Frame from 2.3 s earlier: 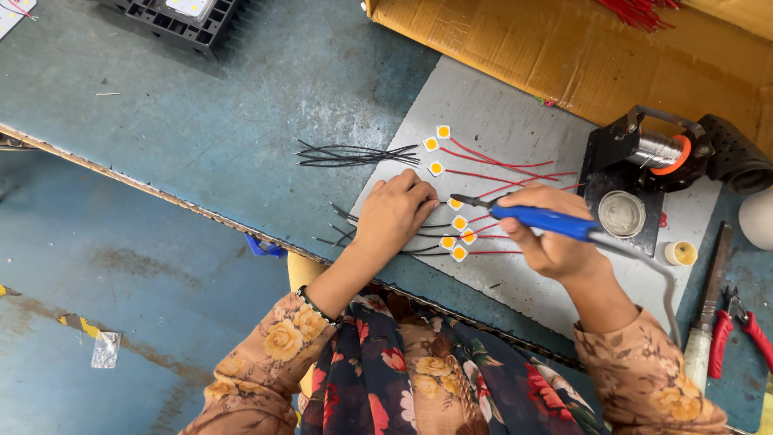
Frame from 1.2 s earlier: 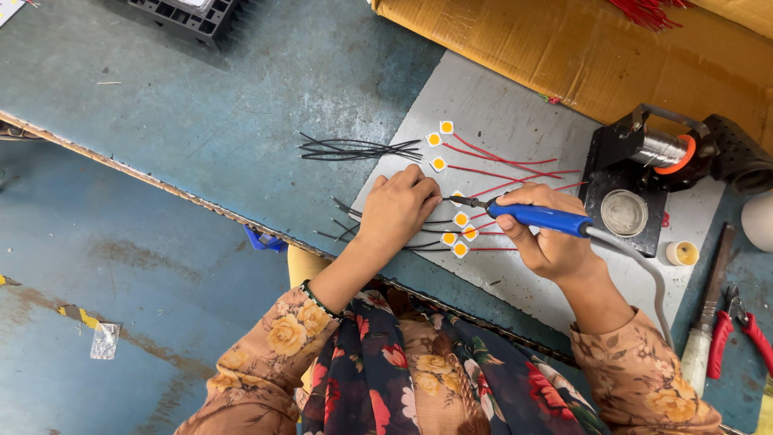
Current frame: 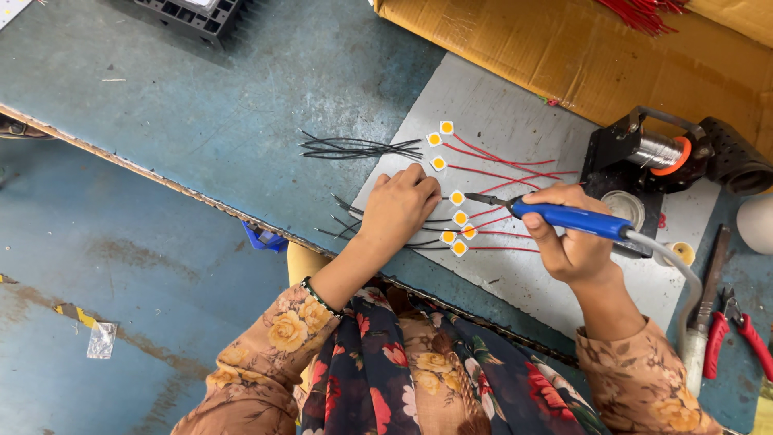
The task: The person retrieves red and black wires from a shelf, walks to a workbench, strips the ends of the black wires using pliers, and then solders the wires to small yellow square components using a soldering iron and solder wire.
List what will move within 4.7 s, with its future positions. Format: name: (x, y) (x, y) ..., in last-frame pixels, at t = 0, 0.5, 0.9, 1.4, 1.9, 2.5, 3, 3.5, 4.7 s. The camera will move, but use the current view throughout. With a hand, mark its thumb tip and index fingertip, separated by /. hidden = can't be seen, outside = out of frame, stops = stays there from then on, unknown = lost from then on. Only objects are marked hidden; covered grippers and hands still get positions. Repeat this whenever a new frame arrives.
blue soldering iron: (565, 216) (632, 231) (643, 242) (626, 227) (639, 229) (593, 195) (538, 170) (524, 171) (526, 169)
short black wire: (351, 208) (407, 208) stops
short black wire: hidden hidden hidden (368, 163) (374, 171) (356, 177) stops
left hand: (439, 199)/(433, 195) (401, 156)/(396, 140) (396, 134)/(391, 134) (414, 150)/(415, 146) (431, 165)/(434, 159) (426, 169)/(428, 167) (424, 172)/(422, 168) stops
right hand: (523, 215)/(531, 201) (590, 223)/(597, 206) (600, 232)/(609, 217) (581, 223)/(589, 203) (593, 222)/(601, 204) (551, 191)/(556, 176) (501, 175)/(506, 160) (489, 175)/(495, 162) (491, 173)/(496, 162)

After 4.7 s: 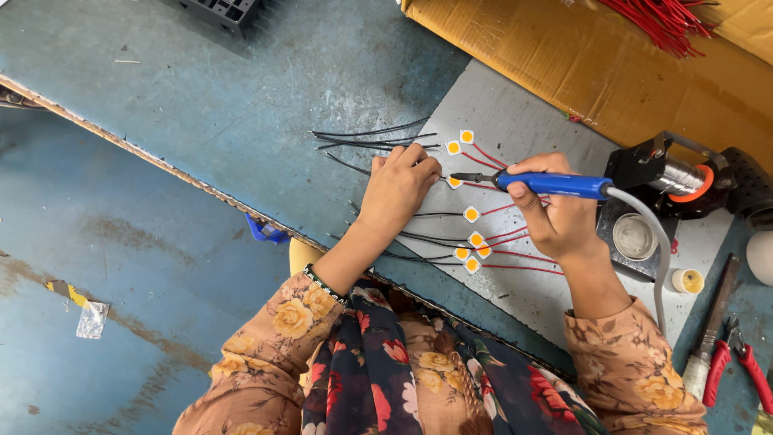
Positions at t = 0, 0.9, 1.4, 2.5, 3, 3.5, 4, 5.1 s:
blue soldering iron: (546, 182) (544, 180) (536, 181) (529, 186) (525, 192) (536, 185) (525, 192) (709, 256)
short black wire: (367, 173) (366, 171) (365, 174) (365, 179) (367, 181) (368, 181) (366, 183) (404, 209)
yellow LED chip with red wire: (454, 181) (454, 181) (454, 181) (454, 181) (454, 181) (454, 181) (454, 181) (466, 205)
left hand: (437, 177)/(435, 175) (436, 176)/(435, 176) (436, 175)/(433, 176) (437, 172)/(433, 170) (438, 172)/(433, 168) (436, 171)/(432, 169) (435, 169)/(432, 168) (438, 201)/(436, 191)
right hand: (510, 184)/(515, 172) (508, 181)/(515, 170) (501, 181)/(509, 170) (492, 185)/(501, 174) (488, 191)/(497, 179) (501, 184)/(512, 171) (488, 191)/(498, 181) (688, 251)/(685, 231)

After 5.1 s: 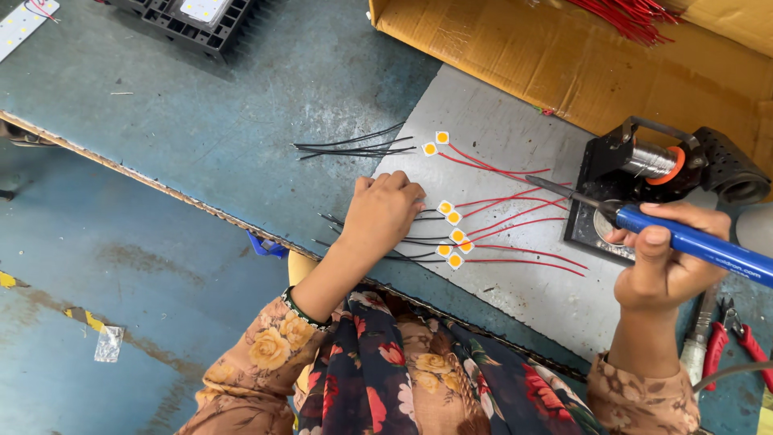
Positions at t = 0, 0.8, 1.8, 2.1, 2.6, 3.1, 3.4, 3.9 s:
blue soldering iron: (679, 237) (723, 266) (688, 247) (681, 244) (627, 231) (524, 212) (519, 212) (512, 213)
short black wire: (380, 216) (406, 227) stops
short black wire: hidden hidden hidden hidden (356, 184) (345, 204) stops
yellow LED chip with red wire: (430, 149) (445, 146) (429, 200) stops
yellow LED chip with red wire: (442, 138) (450, 140) (438, 169) stops
left hand: (421, 207)/(419, 198) (443, 148)/(456, 141) (385, 163)/(384, 153) (400, 148)/(397, 146) (414, 199)/(414, 194) (412, 207)/(408, 202) stops
right hand: (655, 233)/(656, 216) (692, 260)/(695, 243) (676, 253)/(674, 236) (665, 246)/(664, 231) (586, 231)/(586, 208) (486, 215)/(493, 199) (480, 216)/(488, 200) (475, 216)/(483, 202)

